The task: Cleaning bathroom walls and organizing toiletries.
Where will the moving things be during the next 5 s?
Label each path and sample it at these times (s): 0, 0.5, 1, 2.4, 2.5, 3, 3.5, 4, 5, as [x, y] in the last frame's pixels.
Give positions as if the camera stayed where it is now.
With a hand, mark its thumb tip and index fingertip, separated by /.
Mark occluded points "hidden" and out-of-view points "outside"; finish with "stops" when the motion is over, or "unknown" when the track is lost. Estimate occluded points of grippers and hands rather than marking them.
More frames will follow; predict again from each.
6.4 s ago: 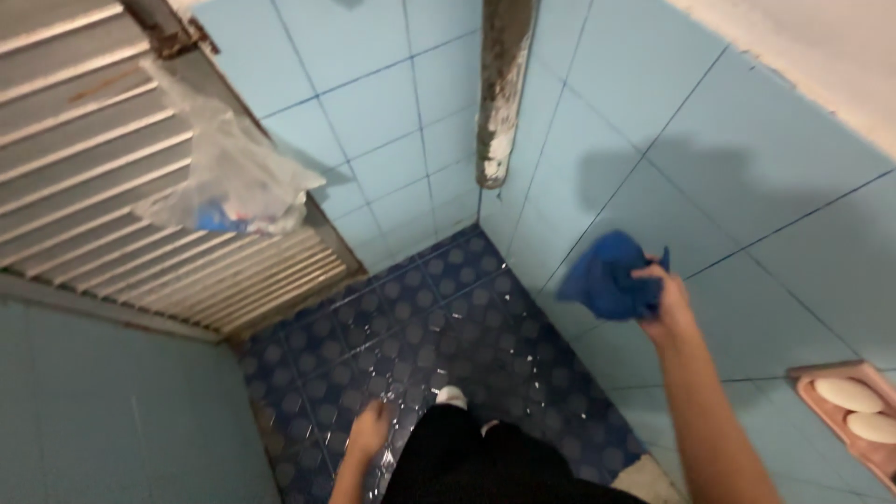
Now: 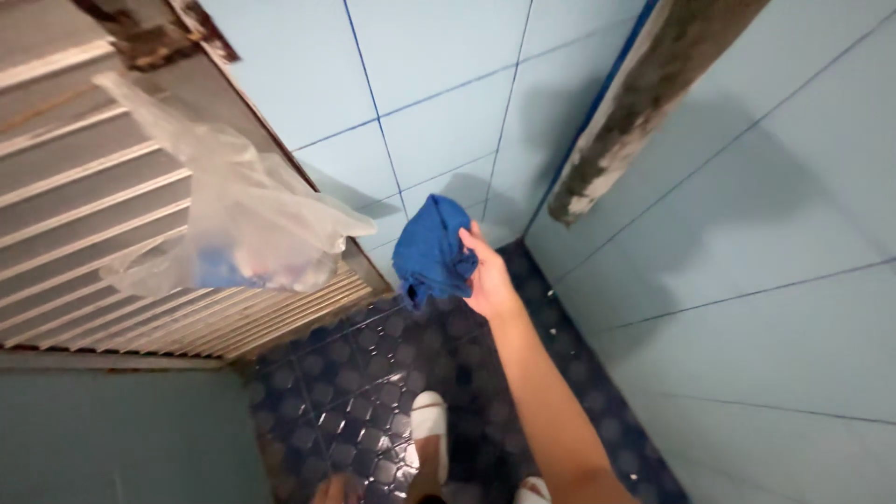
blue cleaning cloth: [431, 252] [484, 293] outside outside outside outside outside outside outside
right hand: [464, 232]/[457, 217] [517, 268]/[523, 256] outside outside outside outside outside outside outside

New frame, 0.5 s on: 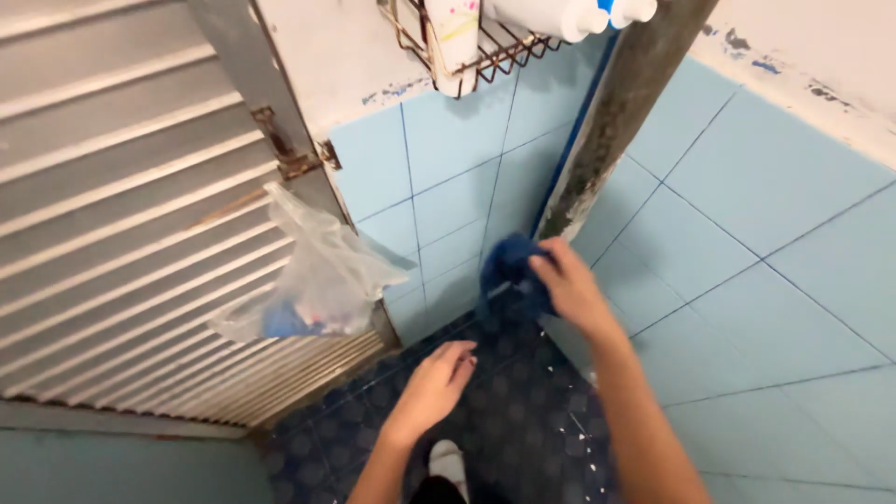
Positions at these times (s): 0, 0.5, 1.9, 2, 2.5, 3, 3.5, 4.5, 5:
blue cleaning cloth: [514, 280] [676, 409] outside outside outside outside outside outside outside
left hand: [471, 360]/[471, 344] [554, 436]/[563, 414] outside outside outside outside outside outside outside
right hand: [534, 259]/[536, 253] [738, 403]/[737, 403] outside outside outside outside unknown

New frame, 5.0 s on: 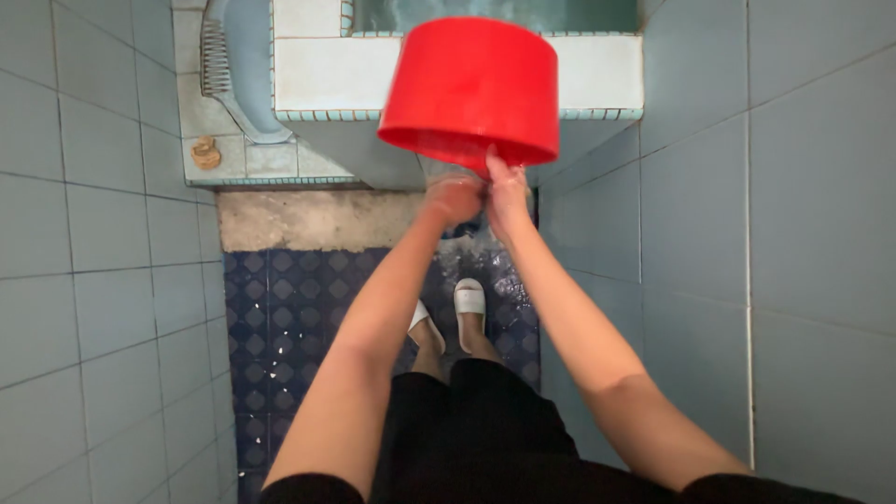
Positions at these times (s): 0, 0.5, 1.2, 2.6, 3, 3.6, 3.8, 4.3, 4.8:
blue cleaning cloth: [468, 227] [454, 225] [406, 229] outside outside outside outside [102, 394] [227, 229]
red plastic water dipper: [470, 92] [589, 54] [569, 51] stops
left hand: [479, 199]/[480, 198] [468, 204]/[464, 201] [398, 213]/[380, 215] outside outside [26, 495]/[45, 483] [70, 461]/[28, 481] [139, 398]/[113, 401] [228, 229]/[222, 213]
right hand: [497, 147]/[499, 135] [614, 108]/[615, 110] [416, 259]/[398, 196] outside outside outside outside/[32, 459] [73, 364]/[112, 356] [331, 217]/[337, 209]

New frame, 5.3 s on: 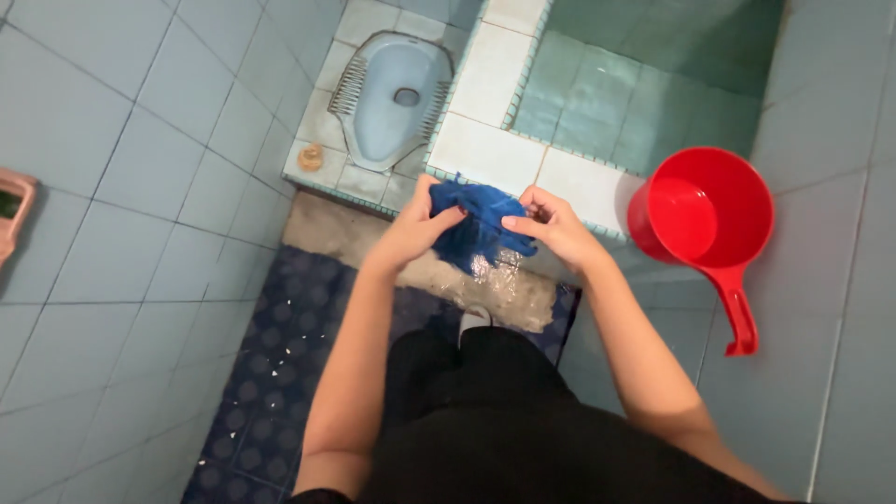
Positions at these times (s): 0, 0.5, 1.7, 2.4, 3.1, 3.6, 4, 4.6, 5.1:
blue cleaning cloth: [479, 224] [412, 228] [355, 258] [351, 226] [436, 131] [449, 150] [453, 134] [479, 97] [457, 142]
red plastic water dipper: [703, 210] [703, 210] [703, 210] [703, 210] [703, 210] [703, 210] [703, 210] [703, 210] [680, 219]
left hand: [459, 208]/[449, 190] [376, 182]/[345, 163] [340, 231]/[340, 226] [272, 191]/[266, 180] [378, 153]/[374, 147] [409, 161]/[393, 125] [450, 190]/[427, 144] [438, 113]/[443, 83] [416, 173]/[423, 136]
right hand: [509, 218]/[517, 215] [452, 169]/[466, 179] [370, 236]/[382, 222] [412, 146]/[422, 153] [521, 146]/[518, 138] [497, 145]/[494, 118] [465, 176]/[454, 151] [532, 190]/[541, 153] [713, 245]/[722, 254]

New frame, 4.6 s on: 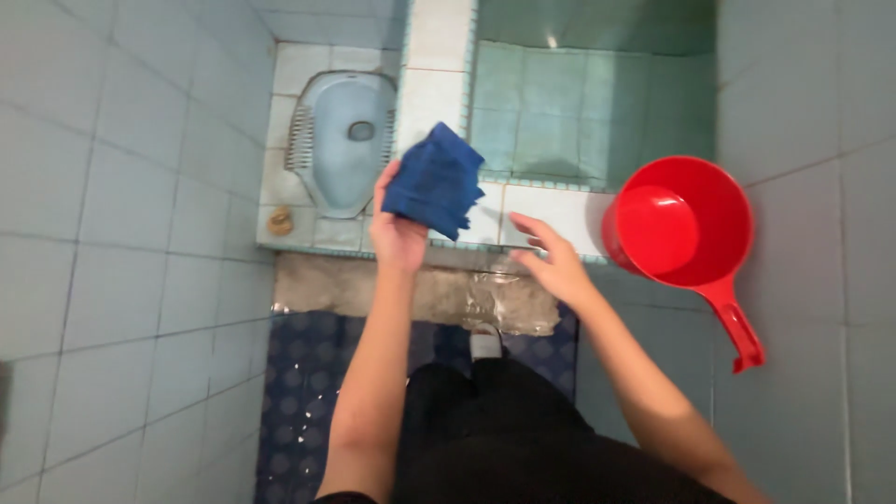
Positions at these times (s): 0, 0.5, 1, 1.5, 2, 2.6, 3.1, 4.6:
blue cleaning cloth: [435, 179] [426, 210] [438, 206] stops
red plastic water dipper: [679, 224] [675, 232] [636, 59] [572, 140] [639, 113] [618, 247] [507, 373] [202, 437]
left hand: [397, 199]/[394, 165] [392, 245]/[389, 207] [380, 280]/[354, 251] [370, 303]/[346, 278] [347, 355]/[322, 332] outside [256, 481]/[258, 471] [188, 357]/[189, 360]
right hand: [515, 256]/[516, 215] [718, 259]/[730, 263] [671, 117]/[698, 67] [617, 148]/[627, 129] [674, 146]/[669, 164] [656, 345]/[652, 354] [556, 497]/outside outside/[184, 480]

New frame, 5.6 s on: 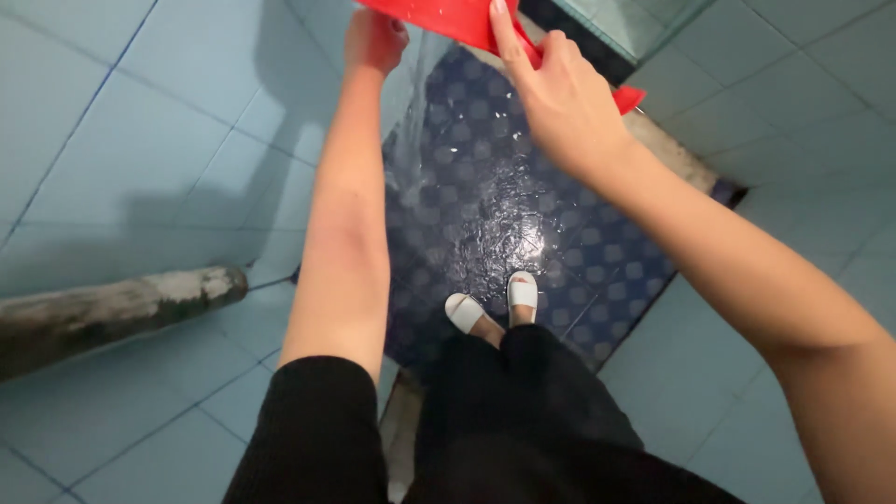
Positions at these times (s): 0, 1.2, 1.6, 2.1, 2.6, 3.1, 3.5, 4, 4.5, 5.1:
red plastic water dipper: [455, 17] [538, 74] outside outside outside outside outside [486, 239] [358, 244] [421, 240]
left hand: [399, 26]/[396, 26] [397, 151]/[395, 143] [447, 154]/[444, 144] [512, 148]/[513, 152] [503, 154]/[503, 157] [474, 169]/[476, 171] [424, 167]/[429, 172] [360, 211]/[368, 213] [339, 209]/[339, 213] [354, 207]/[354, 211]
right hand: [539, 91]/[502, 6] [592, 174]/[596, 97] [789, 84]/outside outside outside outside [852, 93]/[847, 99] [485, 317]/[485, 304] [349, 298]/[394, 286] [386, 294]/[432, 284]

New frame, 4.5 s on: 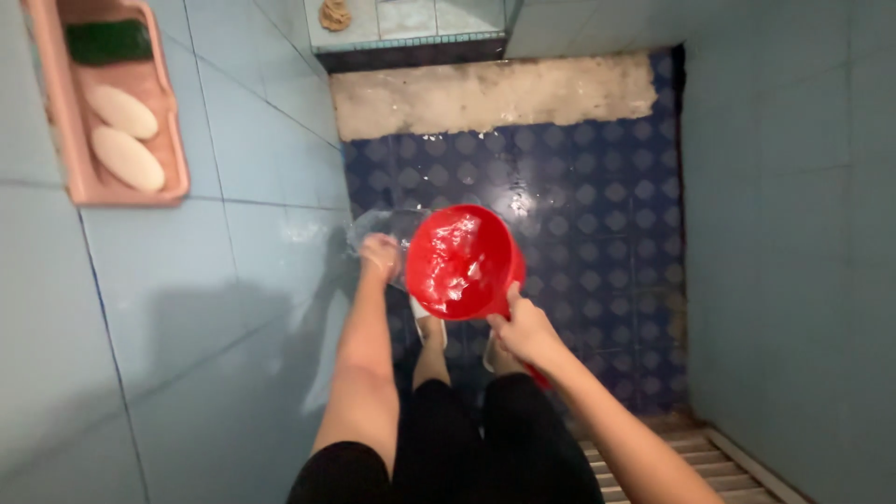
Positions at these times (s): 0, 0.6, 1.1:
red plastic water dipper: [465, 262] [519, 223] [459, 294]
left hand: [396, 237]/[397, 241] [405, 227]/[405, 230] [382, 270]/[384, 274]
right hand: [493, 317]/[519, 281] [524, 293]/[555, 259] [480, 325]/[484, 331]

